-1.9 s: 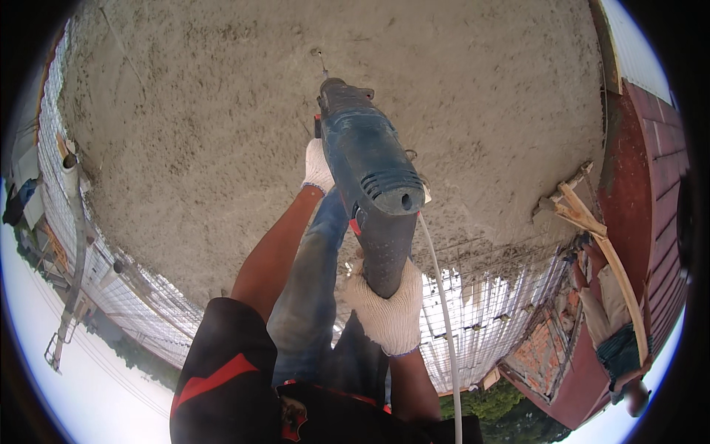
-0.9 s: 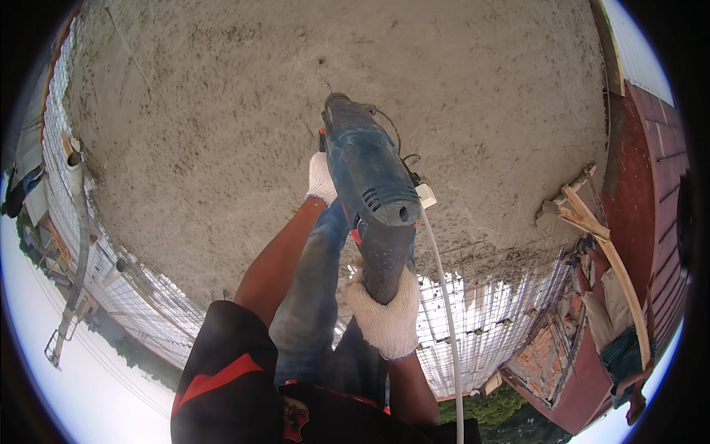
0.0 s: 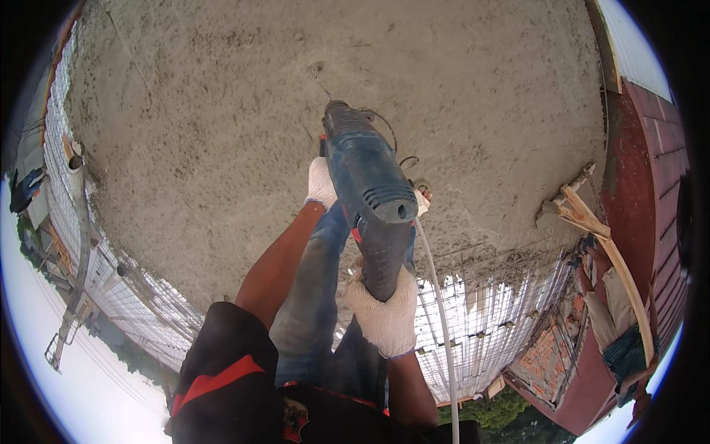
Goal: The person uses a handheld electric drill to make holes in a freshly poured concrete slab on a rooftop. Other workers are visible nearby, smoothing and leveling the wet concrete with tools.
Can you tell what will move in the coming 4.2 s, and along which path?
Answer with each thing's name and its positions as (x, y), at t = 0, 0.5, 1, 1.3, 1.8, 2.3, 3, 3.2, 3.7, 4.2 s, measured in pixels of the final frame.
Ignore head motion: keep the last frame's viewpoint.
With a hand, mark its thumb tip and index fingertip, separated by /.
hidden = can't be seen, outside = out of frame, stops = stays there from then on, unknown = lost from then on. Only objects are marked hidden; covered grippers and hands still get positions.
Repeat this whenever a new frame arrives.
blue corded electric drill: (367, 178) (365, 173) (376, 171) (376, 171) (375, 173) (398, 171) (399, 165) (402, 165) (398, 172) (384, 163)
left hand: (346, 166)/(343, 171) (344, 164)/(342, 168) (349, 156)/(351, 161) (350, 158)/(349, 164) (353, 162)/(351, 166) (364, 157)/(358, 159) (367, 158)/(360, 159) (367, 159)/(360, 160) (366, 163)/(360, 162) (368, 157)/(361, 157)
right hand: (354, 279)/(359, 264) (354, 272)/(360, 258) (361, 273)/(362, 261) (361, 272)/(362, 260) (360, 273)/(362, 264) (378, 272)/(383, 252) (387, 268)/(395, 244) (388, 270)/(394, 246) (383, 266)/(390, 245) (375, 240)/(380, 225)

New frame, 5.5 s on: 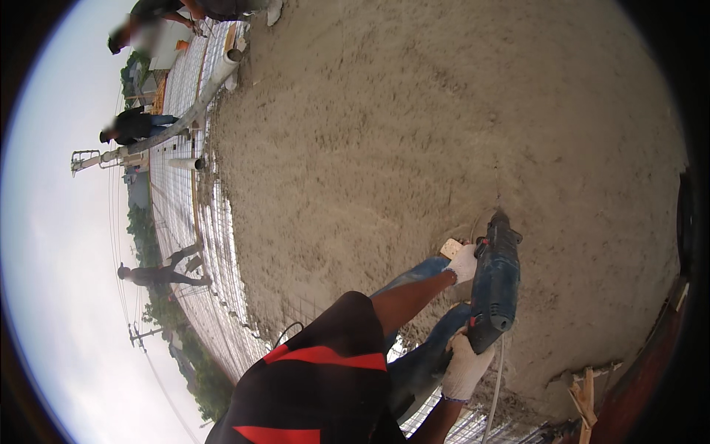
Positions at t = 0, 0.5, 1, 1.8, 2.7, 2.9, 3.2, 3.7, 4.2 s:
blue corded electric drill: (496, 281) (496, 278) (495, 278) (500, 278) (499, 282) (498, 279) (494, 279) (495, 274) (508, 262)
right hand: (458, 334)/(463, 329) (460, 332)/(464, 328) (458, 332)/(461, 328) (467, 330)/(475, 325) (463, 335)/(467, 331) (464, 332)/(470, 327) (460, 328)/(465, 328) (462, 321)/(464, 323) (473, 318)/(475, 310)

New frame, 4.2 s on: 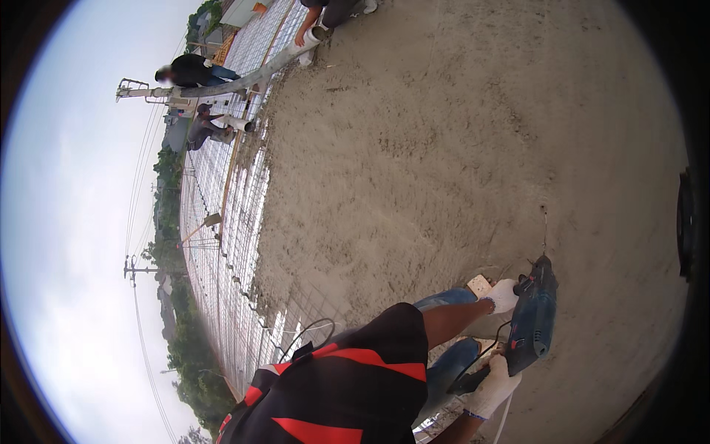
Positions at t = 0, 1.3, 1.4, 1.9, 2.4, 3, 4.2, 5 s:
blue corded electric drill: (535, 314) (540, 431) outside outside (491, 369) (449, 338) (454, 330) (468, 338)
left hand: (523, 297)/(518, 294) (525, 389)/(523, 384) (526, 393)/(519, 392) (503, 377)/(498, 381) (443, 366)/(441, 372) (409, 355)/(409, 363) (421, 346)/(410, 350) (416, 354)/(416, 360)
right hand: (498, 356)/(500, 349) outside outside outside outside outside outside outside

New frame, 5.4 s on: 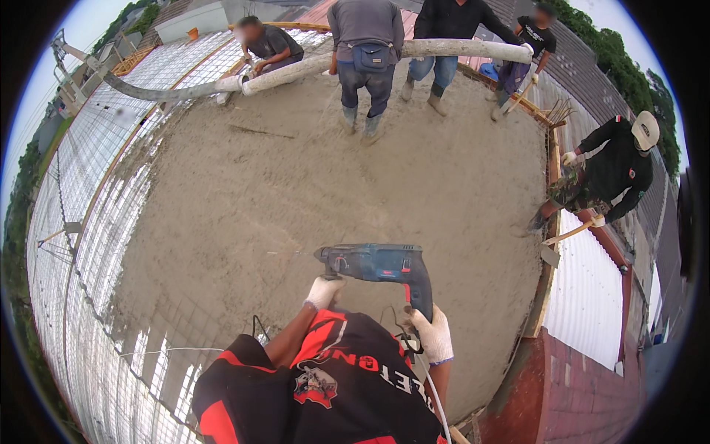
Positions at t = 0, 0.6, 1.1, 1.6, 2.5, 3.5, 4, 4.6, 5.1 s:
blue corded electric drill: (380, 264) (383, 270) (389, 278) (387, 281) (402, 311) (429, 328) (435, 340) (453, 354) (462, 370)
left hand: (344, 280)/(340, 287) (351, 280)/(344, 288) (352, 283)/(345, 289) (352, 284)/(343, 291) (366, 300)/(360, 305) (400, 308)/(392, 308) (403, 319)/(396, 320) (428, 337)/(426, 339) (437, 357)/(433, 357)
right hand: (414, 313)/(414, 308) (405, 326)/(405, 325) (407, 329)/(403, 326) (394, 337)/(395, 321) (403, 372)/(402, 371) (421, 376)/(418, 372) (425, 379)/(419, 380) (449, 398)/(449, 392) (463, 415)/(466, 408)

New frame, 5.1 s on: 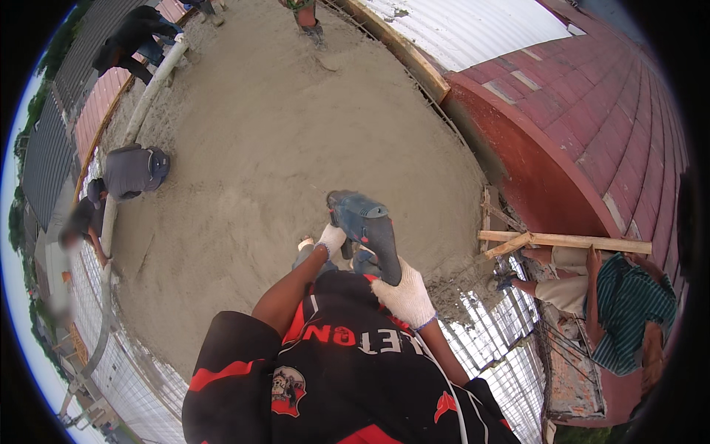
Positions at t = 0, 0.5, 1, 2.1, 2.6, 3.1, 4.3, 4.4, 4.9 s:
blue corded electric drill: (362, 221) (345, 217) (335, 201) (308, 159) (284, 159) (277, 150) (272, 155) (277, 149) (293, 153)
left hand: (349, 227)/(351, 228) (351, 222)/(352, 224) (341, 204)/(344, 206) (316, 184)/(318, 188) (302, 175)/(306, 181) (296, 164)/(299, 168) (299, 163)/(301, 168) (301, 164)/(303, 168) (311, 165)/(313, 167)
right hand: (375, 282)/(380, 265) (367, 273)/(372, 250) (347, 255)/(353, 230) (266, 226)/(280, 221) (261, 200)/(271, 191) (254, 193)/(264, 183) (241, 204)/(257, 184) (239, 206)/(252, 190) (273, 193)/(284, 182)

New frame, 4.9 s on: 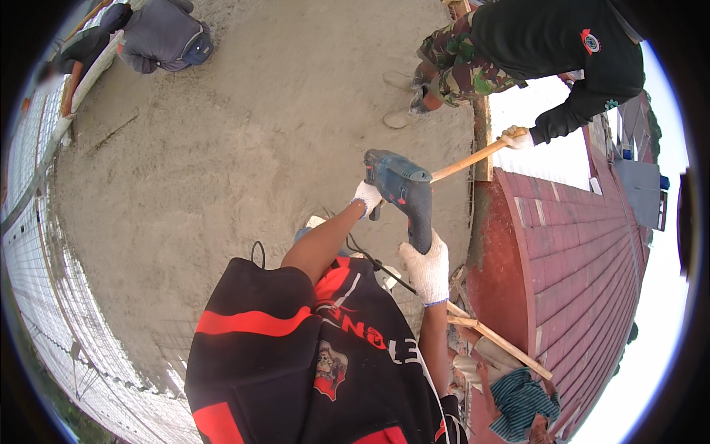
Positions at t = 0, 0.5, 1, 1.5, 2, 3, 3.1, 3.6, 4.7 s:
blue corded electric drill: (401, 185) (420, 202) (392, 186) (403, 185) (394, 195) (385, 175) (389, 173) (400, 175) (336, 152)
left hand: (383, 187)/(384, 190) (394, 198)/(394, 199) (383, 187)/(383, 193) (388, 185)/(388, 190) (386, 195)/(385, 198) (366, 173)/(366, 177) (366, 178)/(365, 186) (364, 180)/(361, 183) (330, 161)/(331, 169)
right hand: (405, 245)/(409, 234) (419, 272)/(426, 260) (393, 245)/(399, 232) (396, 242)/(405, 228) (395, 262)/(407, 241) (385, 234)/(390, 222) (391, 237)/(394, 224) (408, 256)/(412, 246) (351, 208)/(357, 205)

